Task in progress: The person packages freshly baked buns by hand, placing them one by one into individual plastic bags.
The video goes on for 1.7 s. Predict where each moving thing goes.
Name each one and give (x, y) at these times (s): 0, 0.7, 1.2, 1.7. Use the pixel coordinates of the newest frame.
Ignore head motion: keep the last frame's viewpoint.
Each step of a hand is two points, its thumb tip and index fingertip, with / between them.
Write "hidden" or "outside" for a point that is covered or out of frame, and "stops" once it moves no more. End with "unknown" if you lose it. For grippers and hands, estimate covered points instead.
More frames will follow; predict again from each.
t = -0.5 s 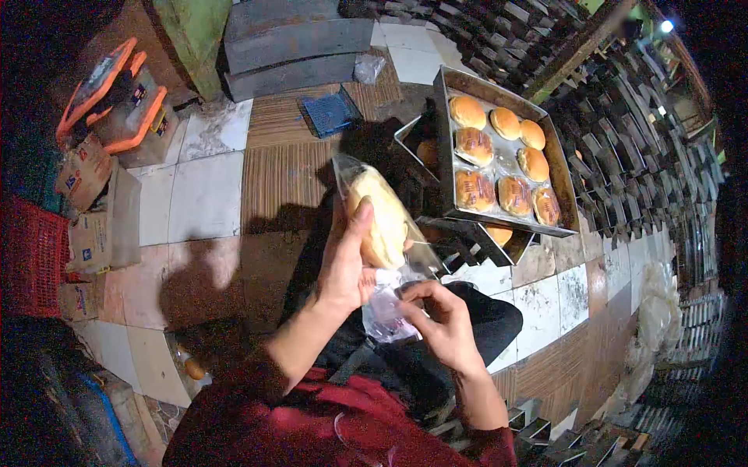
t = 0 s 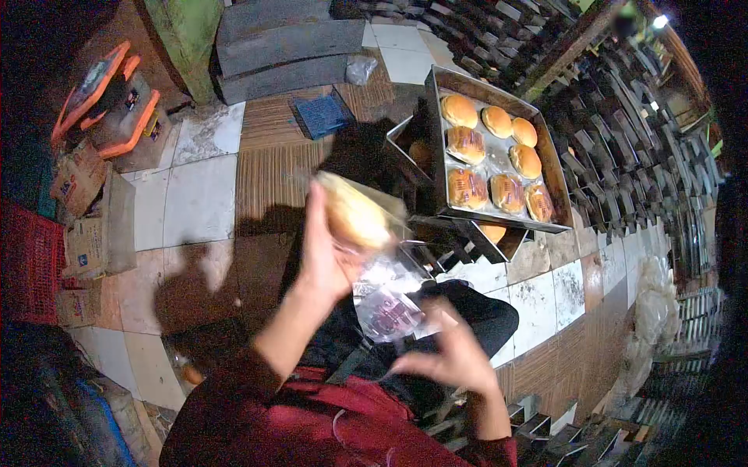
golden bun in a clear plastic bag: (354, 216) (345, 298) (361, 268) (394, 232)
left hand: (318, 186)/(368, 196) (334, 276)/(328, 275) (339, 247)/(339, 243) (264, 274)/(272, 265)
right hand: (397, 370)/(413, 312) (377, 288)/(375, 293) (400, 252)/(397, 267) (389, 256)/(411, 220)

